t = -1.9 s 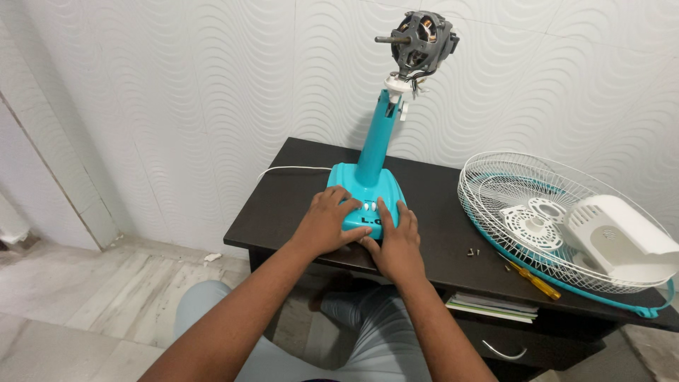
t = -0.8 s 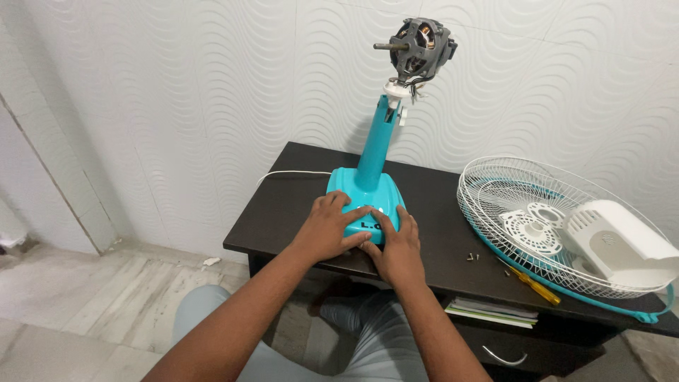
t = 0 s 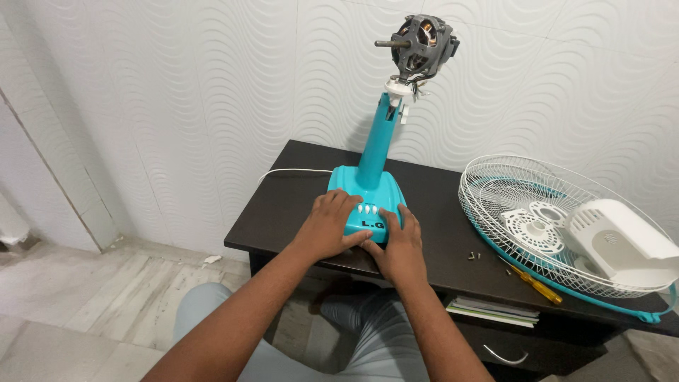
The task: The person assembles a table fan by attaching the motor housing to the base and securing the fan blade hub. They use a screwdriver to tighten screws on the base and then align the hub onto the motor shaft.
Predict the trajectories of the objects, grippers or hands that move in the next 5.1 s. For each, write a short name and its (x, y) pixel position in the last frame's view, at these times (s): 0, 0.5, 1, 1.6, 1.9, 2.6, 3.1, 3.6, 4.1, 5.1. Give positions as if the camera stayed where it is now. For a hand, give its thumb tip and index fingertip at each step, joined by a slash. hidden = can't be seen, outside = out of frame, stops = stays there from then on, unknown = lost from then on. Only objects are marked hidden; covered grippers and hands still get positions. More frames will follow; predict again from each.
right hand: (360, 244)/(383, 212) (358, 243)/(378, 204) (361, 244)/(378, 207) (361, 244)/(381, 208) (360, 243)/(382, 204) (363, 243)/(383, 208) (363, 244)/(377, 208) (363, 243)/(396, 203) (362, 245)/(399, 201) (363, 246)/(385, 208)

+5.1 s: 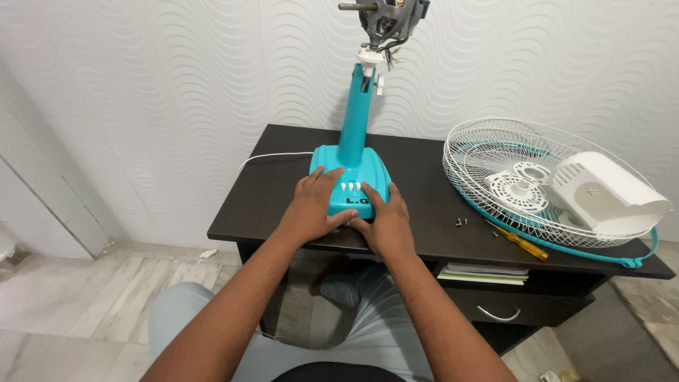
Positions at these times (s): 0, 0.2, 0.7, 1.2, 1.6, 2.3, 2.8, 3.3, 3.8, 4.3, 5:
left hand: (355, 216)/(340, 170) (355, 217)/(341, 173) (355, 219)/(337, 172) (353, 217)/(339, 180) (355, 213)/(328, 158) (352, 217)/(342, 187) (354, 217)/(338, 166) (355, 216)/(343, 179) (352, 217)/(347, 185) (352, 216)/(339, 176) (369, 145)/(338, 108)
right hand: (347, 223)/(365, 183) (348, 224)/(365, 180) (349, 224)/(365, 181) (347, 224)/(371, 182) (347, 223)/(362, 182) (343, 224)/(369, 185) (345, 226)/(365, 187) (348, 224)/(360, 186) (348, 226)/(367, 182) (347, 225)/(372, 188) (345, 229)/(354, 197)

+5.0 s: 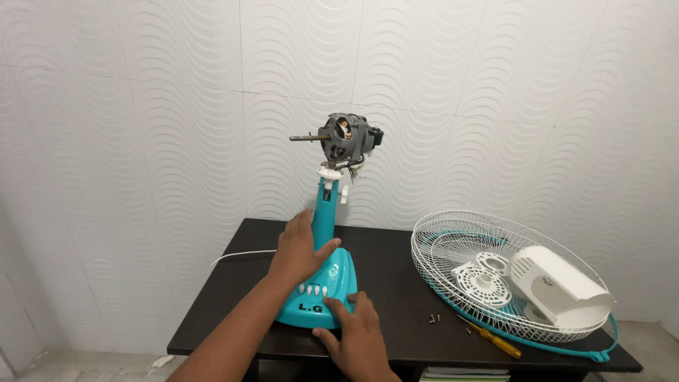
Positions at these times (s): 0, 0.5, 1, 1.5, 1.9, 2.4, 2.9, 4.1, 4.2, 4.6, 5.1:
teal table fan body with motor: (324, 228) (312, 255) (303, 235) (228, 257) (237, 261) (256, 261) (262, 263) (267, 258) stops
round white slotted motor cover: (481, 284) (481, 284) (481, 284) (481, 284) (481, 284) (481, 284) (481, 284) (473, 272) stops
left hand: (339, 242)/(309, 206) (345, 203)/(319, 184) (346, 219)/(335, 194) (309, 264)/(317, 234) (308, 289)/(318, 264) (318, 297)/(332, 266) (320, 289)/(334, 262) (332, 300)/(335, 267) (332, 299)/(335, 267) (334, 298)/(334, 265) (341, 302)/(335, 269)
right hand: (316, 333)/(325, 296) (291, 356)/(300, 324) (285, 346)/(300, 311) (375, 300)/(422, 274) (352, 316)/(379, 266) (355, 318)/(386, 275) (358, 309)/(385, 278) (462, 290)/(486, 280) (465, 289)/(487, 276) (469, 291)/(484, 277) (461, 288)/(481, 266)

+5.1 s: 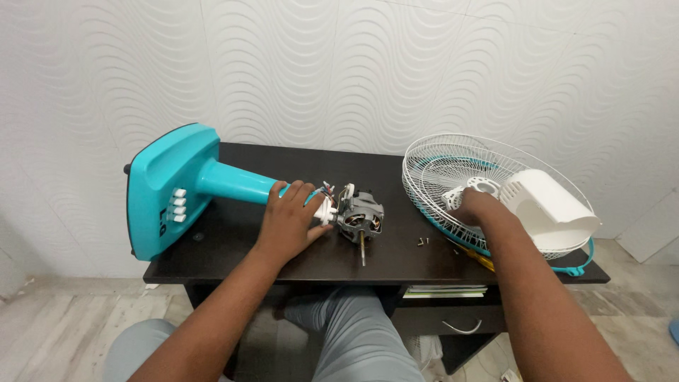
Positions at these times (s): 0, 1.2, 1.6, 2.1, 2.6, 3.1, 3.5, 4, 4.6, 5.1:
teal table fan body with motor: (245, 185) (244, 185) (249, 188) (252, 193) (246, 193) (241, 198) (237, 202) stops
round white slotted motor cover: (459, 199) (456, 183) (407, 193) (379, 248) (375, 253) (375, 255) (375, 240) (368, 235) (365, 234) (363, 240)
left hand: (330, 230)/(322, 197) (321, 226)/(323, 198) (331, 231)/(330, 200) (337, 239)/(334, 209) (332, 241)/(333, 199) (328, 235)/(343, 197) (326, 242)/(344, 206) (319, 251)/(345, 205) (315, 254)/(344, 207) (314, 255)/(343, 204)
right hand: (448, 216)/(470, 194) (437, 190)/(464, 178) (387, 228)/(425, 160) (367, 285)/(397, 208) (357, 285)/(392, 227) (355, 286)/(398, 237) (363, 278)/(397, 210) (365, 273)/(383, 203) (356, 269)/(382, 209) (356, 275)/(374, 214)

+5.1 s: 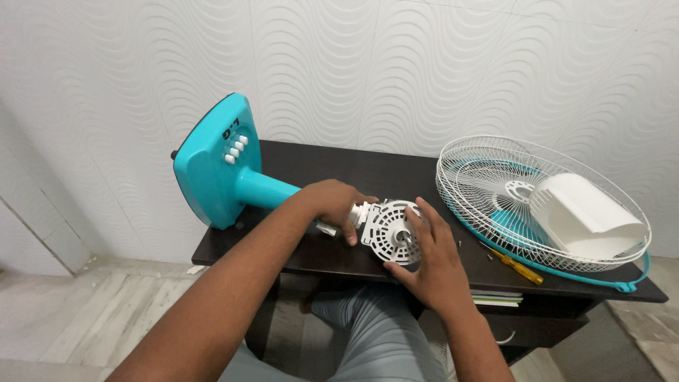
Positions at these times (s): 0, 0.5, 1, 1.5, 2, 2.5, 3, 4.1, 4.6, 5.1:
teal table fan body with motor: (273, 193) (272, 193) (272, 193) (272, 192) (273, 192) (271, 191) (270, 190) (269, 202) (260, 199) (259, 201)
left hand: (347, 247)/(376, 199) (360, 243)/(373, 200) (379, 230)/(372, 202) (375, 237)/(378, 197) (373, 240)/(373, 204) (378, 232)/(373, 205) (377, 226)/(372, 204) (387, 254)/(368, 221) (386, 216)/(355, 236) (388, 227)/(355, 241)
right hand: (388, 269)/(408, 208) (384, 267)/(413, 208) (383, 266)/(437, 210) (382, 264)/(440, 209) (385, 263)/(439, 204) (385, 264)/(439, 206) (384, 266)/(437, 208) (379, 268)/(438, 213) (376, 268)/(433, 208) (374, 257)/(404, 215)

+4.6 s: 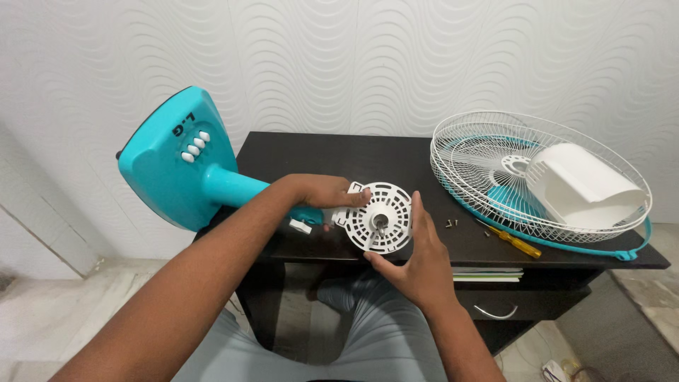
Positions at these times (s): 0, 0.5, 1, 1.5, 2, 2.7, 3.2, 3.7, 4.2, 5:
teal table fan body with motor: (245, 192) (244, 194) (244, 191) (251, 192) (254, 189) (242, 190) (280, 168) stops
round white slotted motor cover: (379, 218) (375, 221) (376, 217) (378, 214) (379, 211) (365, 210) (386, 205) stops
left hand: (374, 201)/(346, 224) (377, 212)/(346, 229) (344, 198)/(324, 160) (375, 266)/(357, 222) (384, 243)/(373, 225) (382, 230)/(355, 212) (407, 238)/(388, 212) (404, 241)/(386, 231) (400, 245)/(381, 220) (403, 246)/(378, 213)
right hand: (367, 255)/(421, 190) (366, 244)/(393, 199) (366, 241)/(390, 203) (371, 238)/(389, 205) (368, 239)/(388, 206) (356, 232)/(380, 197) (378, 232)/(412, 204) (362, 253)/(433, 195) (363, 244)/(421, 187) (367, 247)/(423, 185)

